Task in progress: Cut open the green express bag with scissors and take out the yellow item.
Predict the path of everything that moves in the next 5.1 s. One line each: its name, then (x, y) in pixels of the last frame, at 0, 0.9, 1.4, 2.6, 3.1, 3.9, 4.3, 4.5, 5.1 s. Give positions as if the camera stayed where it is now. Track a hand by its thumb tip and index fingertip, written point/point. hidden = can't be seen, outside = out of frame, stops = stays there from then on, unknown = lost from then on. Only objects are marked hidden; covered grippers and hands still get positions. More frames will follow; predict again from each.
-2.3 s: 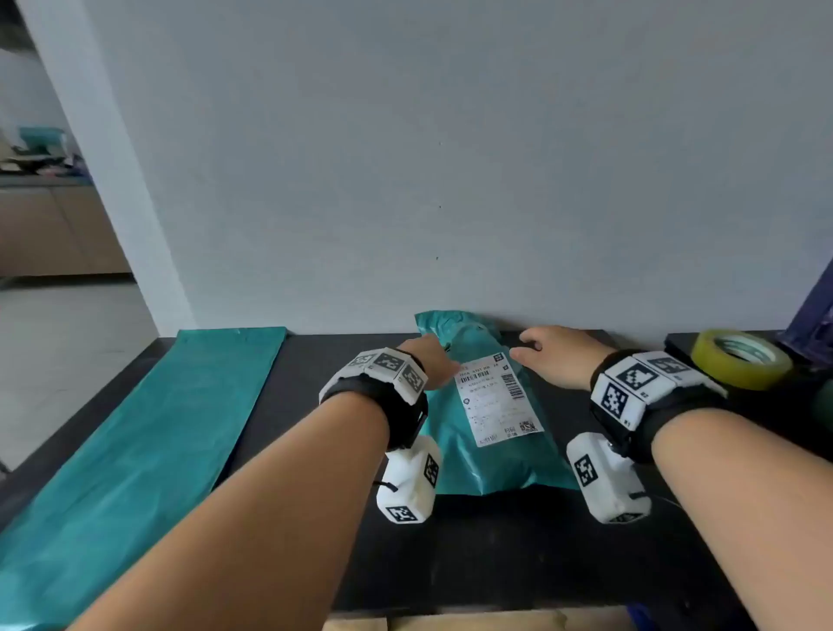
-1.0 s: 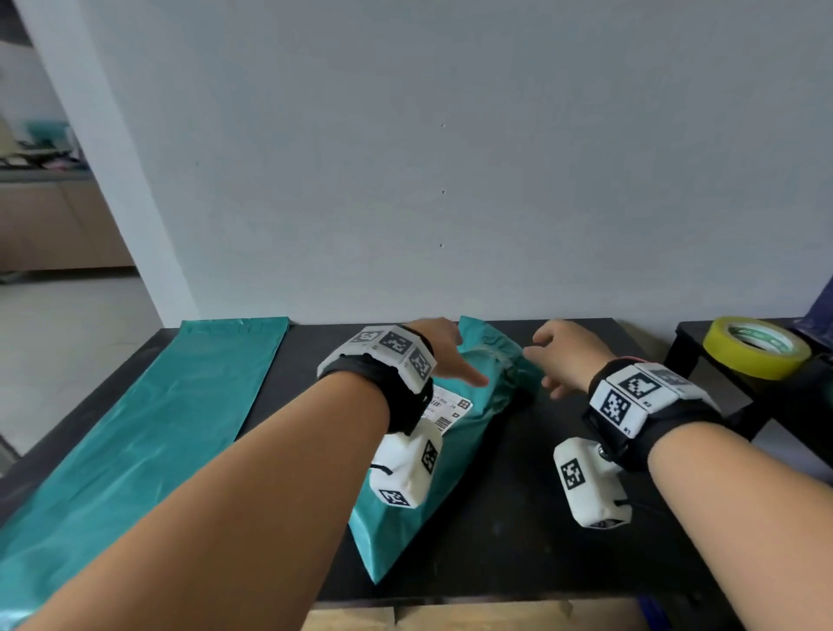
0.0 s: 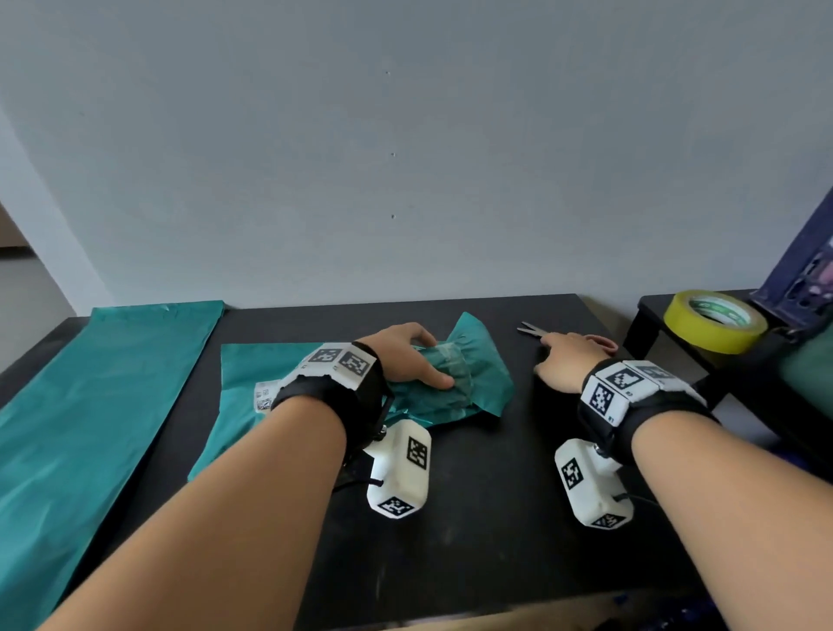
green express bag with white label: (364, 385) (358, 388) (360, 389) (344, 378) (340, 383) (366, 380) (366, 373) stops
pink-handled scissors: (568, 338) (521, 375) (518, 377) (517, 305) (479, 328) (538, 339) (527, 338) (523, 369) (524, 387)
left hand: (452, 387)/(437, 351) (450, 384)/(435, 350) (451, 371)/(434, 343) (423, 333)/(431, 337) (420, 349)/(422, 352) (469, 360)/(472, 379) (480, 367)/(482, 369) (478, 366)/(479, 368) (480, 360)/(483, 367)
right hand: (545, 368)/(545, 348) (524, 370)/(537, 372) (538, 406)/(530, 385) (492, 322)/(503, 340) (473, 353)/(481, 356) (513, 379)/(505, 374) (537, 363)/(519, 346) (506, 351)/(510, 388) (514, 356)/(510, 413)

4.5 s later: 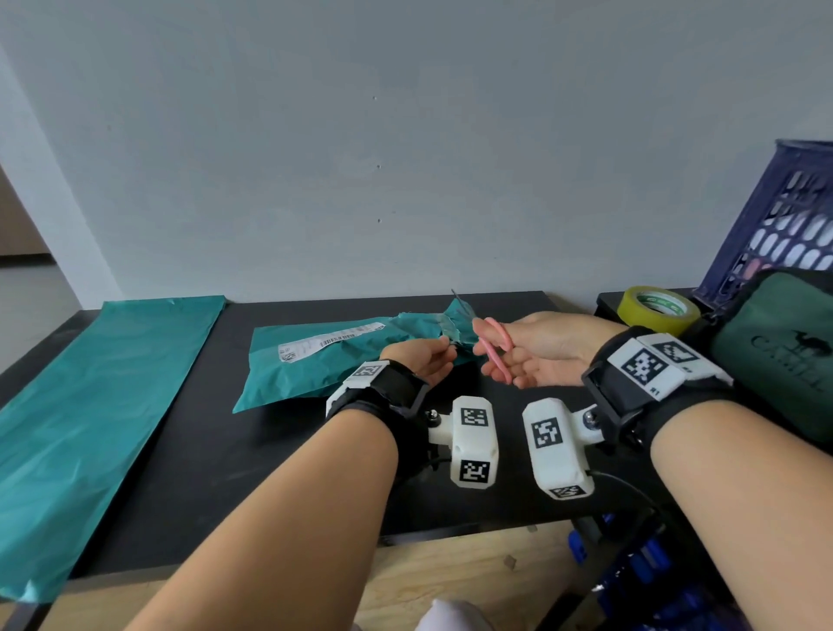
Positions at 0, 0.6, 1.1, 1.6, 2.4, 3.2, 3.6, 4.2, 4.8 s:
pink-handled scissors: (483, 337) (483, 350) (474, 352) (474, 351) (475, 352) (474, 348) (474, 349) (504, 352) (490, 351)
left hand: (451, 343)/(452, 345) (452, 339)/(455, 344) (458, 342)/(461, 345) (458, 341)/(464, 344) (461, 340)/(465, 344) (461, 341)/(463, 349) (461, 348)/(465, 355) (485, 355)/(460, 341) (473, 351)/(467, 350)
right hand: (470, 324)/(476, 358) (476, 326)/(476, 378) (465, 339)/(462, 374) (466, 332)/(460, 372) (467, 327)/(455, 373) (469, 327)/(460, 365) (468, 329)/(459, 364) (490, 331)/(483, 363) (485, 328)/(475, 374)

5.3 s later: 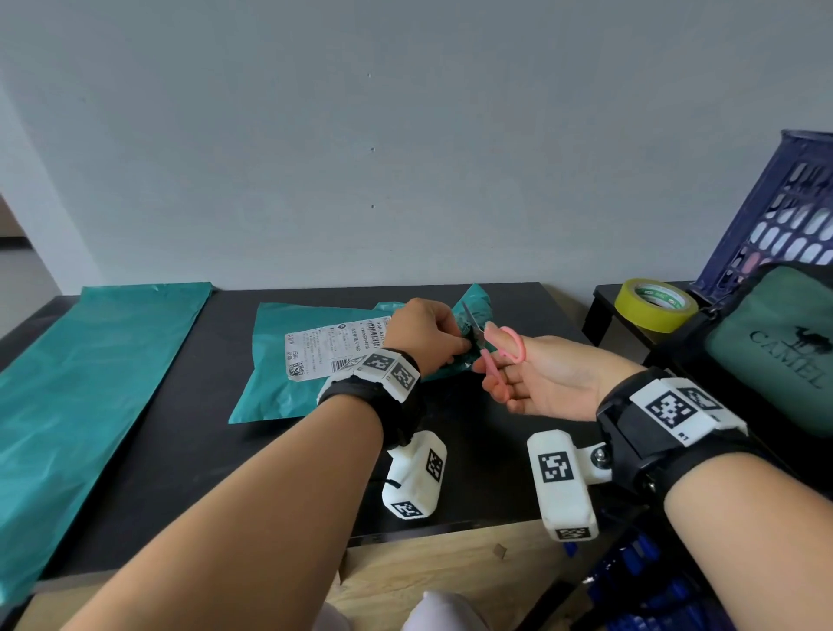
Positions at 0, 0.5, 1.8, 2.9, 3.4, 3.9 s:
pink-handled scissors: (485, 346) (484, 350) (488, 332) (486, 327) (480, 331) (472, 335)
left hand: (463, 343)/(456, 344) (452, 328)/(444, 326) (467, 316)/(461, 311) (463, 310)/(466, 309) (458, 317)/(461, 317) (445, 312)/(445, 310)
right hand: (480, 325)/(469, 370) (472, 331)/(468, 366) (478, 312)/(476, 347) (477, 300)/(468, 356) (465, 306)/(468, 350) (463, 309)/(455, 352)

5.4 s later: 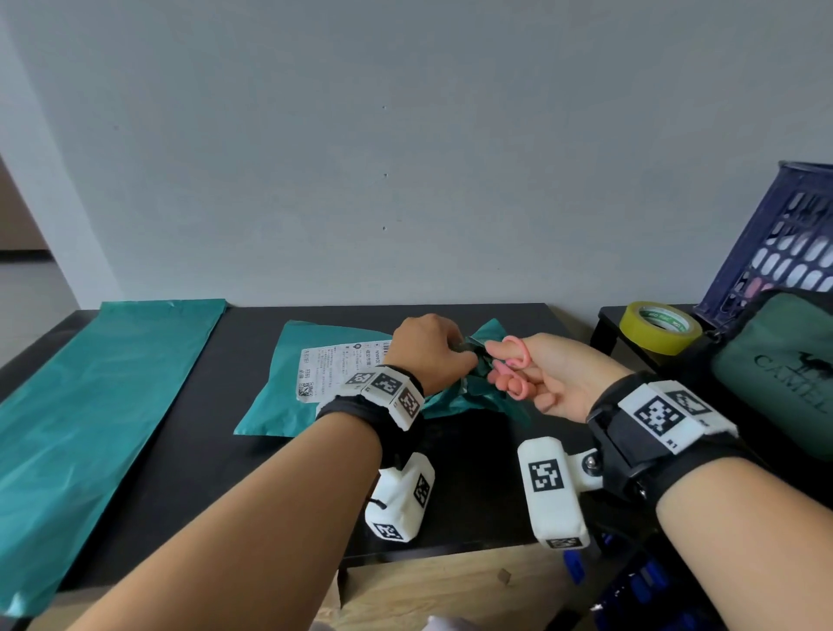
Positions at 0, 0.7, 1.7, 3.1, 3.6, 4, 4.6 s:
green express bag with white label: (367, 370) (368, 365) (364, 363) (350, 362) stops
pink-handled scissors: (493, 358) (514, 351) (481, 339) (506, 305) (495, 323) (476, 336) (476, 336)
left hand: (468, 352)/(463, 354) (458, 339)/(466, 338) (449, 338)/(459, 343) (410, 319)/(447, 309) (437, 294)/(418, 323) (428, 316)/(419, 324) (443, 356)/(427, 342)
right hand: (487, 349)/(499, 365) (489, 336)/(479, 375) (471, 315)/(474, 375) (492, 344)/(530, 363) (499, 372)/(514, 380) (494, 345)/(492, 352) (486, 347)/(481, 345)

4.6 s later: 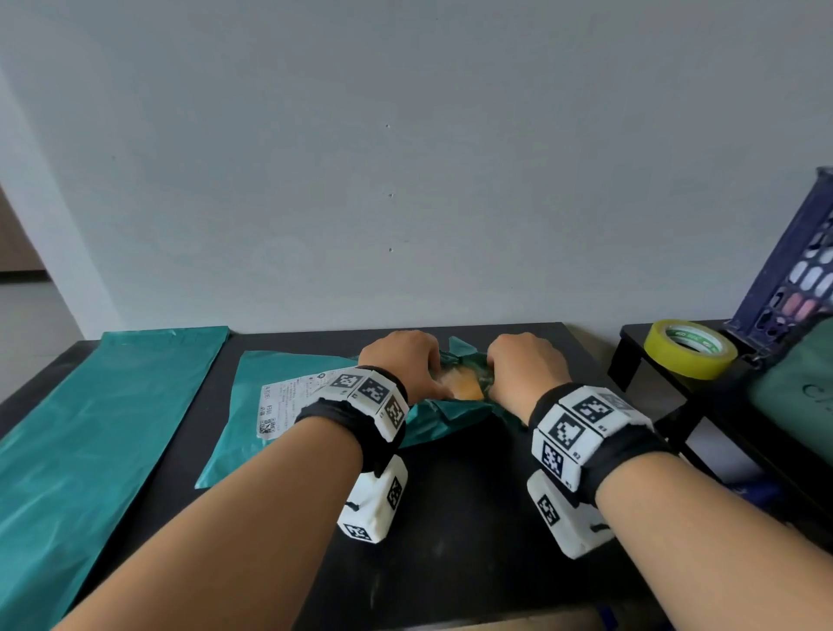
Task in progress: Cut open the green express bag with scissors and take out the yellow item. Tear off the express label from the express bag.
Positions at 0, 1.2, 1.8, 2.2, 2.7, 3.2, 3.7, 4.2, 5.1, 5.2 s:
green express bag with white label: (354, 397) (333, 393) (355, 390) (359, 387) (330, 382) (331, 390) (332, 384) (318, 455) (336, 419) (336, 423)
long yellow item in clear wrap: (462, 384) (455, 325) (478, 230) (487, 203) (498, 227) (460, 379) (461, 381) (467, 384) stops
left hand: (455, 390)/(438, 373) (442, 376)/(429, 313) (421, 352)/(396, 307) (416, 342)/(392, 301) (369, 324)/(319, 320) (368, 313)/(325, 329) (353, 314)/(320, 280) (302, 438)/(291, 409) (306, 442)/(299, 427) (315, 493)/(307, 475)
right hand: (501, 378)/(496, 375) (460, 312)/(475, 317) (452, 249)/(459, 251) (435, 235)/(455, 246) (485, 237)/(508, 233) (441, 379)/(471, 362) (450, 400)/(476, 357) (292, 398)/(296, 396) (350, 484)/(346, 484) (352, 496)/(347, 491)

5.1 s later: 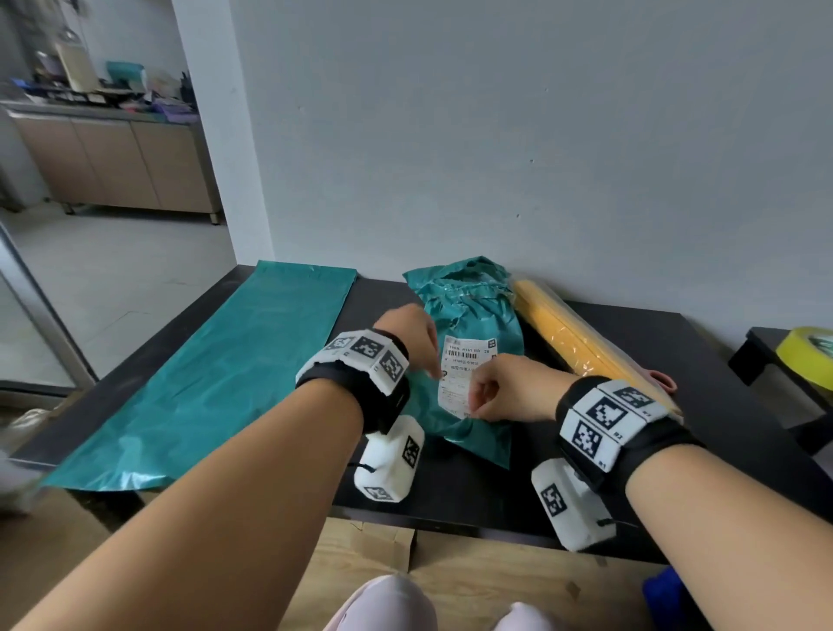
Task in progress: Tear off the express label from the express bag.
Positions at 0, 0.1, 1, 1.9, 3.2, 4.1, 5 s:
left hand: (438, 373)/(433, 359) (446, 415)/(437, 400) (427, 428)/(430, 406) (432, 432)/(427, 399) (432, 431)/(434, 399) (432, 433)/(434, 393) (432, 434)/(430, 391)
right hand: (475, 415)/(472, 414) (476, 425)/(474, 419) (434, 416)/(438, 415) (434, 418)/(441, 421) (438, 412)/(445, 423) (432, 419)/(441, 421) (437, 413)/(443, 414)

